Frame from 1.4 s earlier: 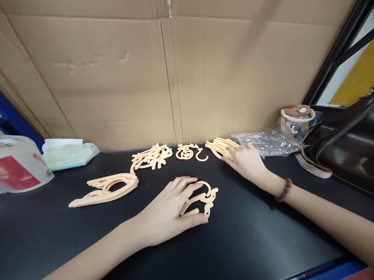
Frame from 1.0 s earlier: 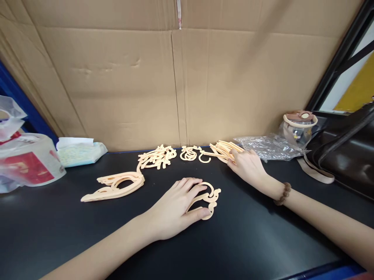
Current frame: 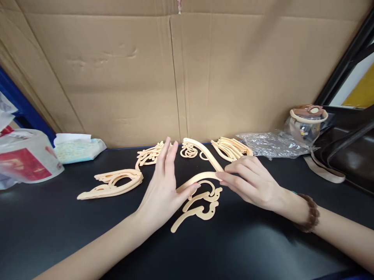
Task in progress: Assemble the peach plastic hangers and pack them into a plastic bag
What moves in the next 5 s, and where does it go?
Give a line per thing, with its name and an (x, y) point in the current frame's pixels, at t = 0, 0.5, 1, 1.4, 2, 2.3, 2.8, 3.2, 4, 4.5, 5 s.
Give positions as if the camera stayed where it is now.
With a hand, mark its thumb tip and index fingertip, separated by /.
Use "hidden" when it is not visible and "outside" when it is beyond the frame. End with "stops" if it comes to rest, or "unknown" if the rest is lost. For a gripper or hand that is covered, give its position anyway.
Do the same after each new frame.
peach curved hanger arm: (205, 152) (202, 168) (214, 152) (248, 165) (213, 179) (216, 186) (205, 162) (204, 165) stops
peach curved hanger arm: (199, 177) (195, 175) (192, 160) (192, 158) (201, 186) (202, 190) (205, 168) (203, 173) stops
left hand: (197, 180)/(179, 142) (188, 176)/(188, 178) (180, 167)/(179, 171) (187, 169)/(191, 172) (205, 187)/(204, 199) (209, 188)/(211, 194) (195, 169)/(194, 180) (195, 174)/(194, 184) (193, 172)/(191, 170) stops
right hand: (225, 180)/(218, 178) (221, 180)/(212, 180) (232, 151)/(230, 150) (247, 136)/(245, 147) (215, 181)/(212, 179) (214, 186)/(206, 186) (220, 171)/(211, 158) (217, 175)/(211, 162) (215, 180)/(209, 165) (217, 180)/(210, 165) (217, 177)/(212, 164)

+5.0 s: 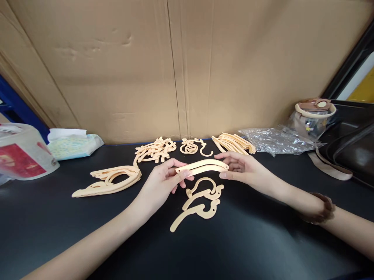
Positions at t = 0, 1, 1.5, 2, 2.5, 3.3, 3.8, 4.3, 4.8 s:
peach hanger hook: (203, 179) (203, 179) (203, 179) (203, 179) (203, 179) (203, 179) (202, 186) (198, 179) (223, 169)
peach curved hanger arm: (204, 163) (207, 164) (203, 167) (199, 165) (202, 165) (184, 164) (181, 176) (179, 173) (189, 185)
peach curved hanger arm: (203, 169) (206, 169) (201, 172) (196, 171) stops
left hand: (194, 170)/(190, 170) (185, 178)/(185, 174) (187, 176)/(185, 173) (180, 171)/(182, 170) (179, 174)/(181, 165) (183, 167)/(183, 165) (194, 190)/(177, 190) (181, 188)/(177, 189) (204, 188)/(194, 200)
right hand: (219, 174)/(213, 160) (220, 173)/(216, 165) (216, 174)/(217, 168) (218, 171)/(215, 165) (224, 164)/(223, 168) (216, 193)/(215, 184) (219, 202)/(213, 200) (219, 197)/(215, 199) (219, 175)/(221, 190)

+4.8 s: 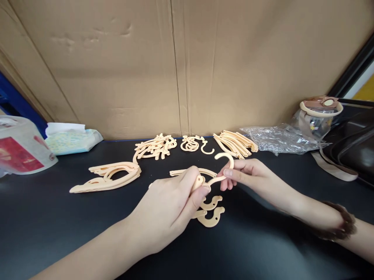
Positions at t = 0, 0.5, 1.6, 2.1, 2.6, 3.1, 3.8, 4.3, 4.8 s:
peach hanger hook: (226, 167) (223, 169) (222, 170) (221, 174) (223, 172) (180, 132) (182, 133) (190, 145) (199, 154)
peach curved hanger arm: (190, 183) (175, 190) (178, 190) (171, 188) (164, 178) (158, 175) (148, 170) (172, 186) (178, 194)
peach curved hanger arm: (196, 170) (196, 170) (196, 170) (196, 170) (196, 170) (196, 170) (237, 161) (233, 168) (230, 183)
left hand: (206, 186)/(194, 199) (215, 203)/(194, 208) (222, 198)/(195, 205) (211, 194)/(193, 202) (204, 188)/(186, 195) (174, 159)/(170, 155) (184, 159)/(186, 162) (193, 159)/(197, 167) (202, 170)/(207, 174)
right hand: (221, 173)/(223, 189) (221, 170)/(230, 189) (217, 172)/(220, 190) (216, 175)/(224, 192) (215, 178)/(231, 197) (216, 177)/(211, 171) (255, 132)/(248, 146) (227, 173)/(234, 174) (221, 189)/(218, 191)

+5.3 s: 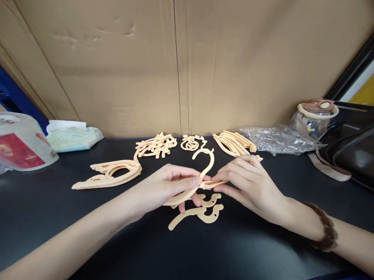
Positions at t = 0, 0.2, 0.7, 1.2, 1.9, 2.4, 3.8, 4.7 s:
peach hanger hook: (208, 161) (212, 163) (209, 160) (214, 136) (252, 139) (267, 136) (251, 142) (247, 142)
peach curved hanger arm: (182, 197) (184, 200) (184, 200) (200, 172) (212, 180) (218, 162) (210, 177) (208, 183)
peach curved hanger arm: (225, 181) (224, 182) (228, 182) (227, 167) (276, 187) (291, 190) (281, 190) (268, 177)
peach notched hanger end piece: (205, 201) (205, 201) (205, 201) (205, 201) (205, 201) (185, 194) (186, 178) (186, 183)
left hand: (207, 177)/(215, 187) (211, 185)/(214, 192) (211, 184)/(207, 190) (202, 174)/(204, 158) (205, 184)/(202, 180) (185, 180)/(189, 175) (201, 185)/(186, 182) (202, 189)/(183, 192)
right hand: (216, 185)/(212, 182) (218, 188)/(215, 185) (218, 192)/(216, 191) (224, 169)/(223, 160) (217, 182)/(209, 174) (223, 166)/(216, 159) (215, 181)/(206, 172) (215, 183)/(203, 178)

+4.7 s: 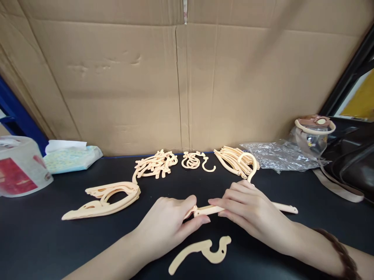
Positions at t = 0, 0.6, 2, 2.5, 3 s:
peach hanger hook: (252, 163) (244, 178) hidden (231, 179) hidden
peach curved hanger arm: (213, 209) (214, 212) (207, 180) (206, 196) (205, 188)
peach curved hanger arm: (280, 207) (288, 215) (249, 181) (250, 199) (247, 185)
peach notched hanger end piece: (191, 212) hidden (185, 174) (187, 177) (190, 181)
left hand: (207, 217)/(187, 221) (206, 220)/(188, 228) (173, 173)/(177, 170) (194, 190)/(185, 170) (191, 190)/(182, 187)
right hand: (222, 211)/(208, 203) (221, 216)/(210, 209) (244, 176)/(236, 178) (240, 190)/(236, 190) (242, 179)/(236, 181)

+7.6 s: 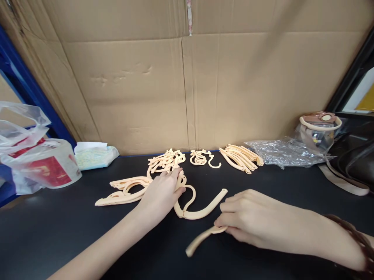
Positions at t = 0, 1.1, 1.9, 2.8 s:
peach curved hanger arm: (177, 207) (174, 195) (172, 196) (176, 196)
peach curved hanger arm: (207, 210) (215, 210) (215, 208) (218, 210)
peach notched hanger end piece: (209, 233) (233, 185) (236, 197) (239, 201)
left hand: (181, 186)/(182, 170) (216, 216)/(218, 216) (222, 208)/(229, 195) (226, 211)/(231, 196)
right hand: (227, 229)/(230, 236) (225, 187)/(228, 189) (224, 181)/(238, 202) (241, 182)/(235, 216)

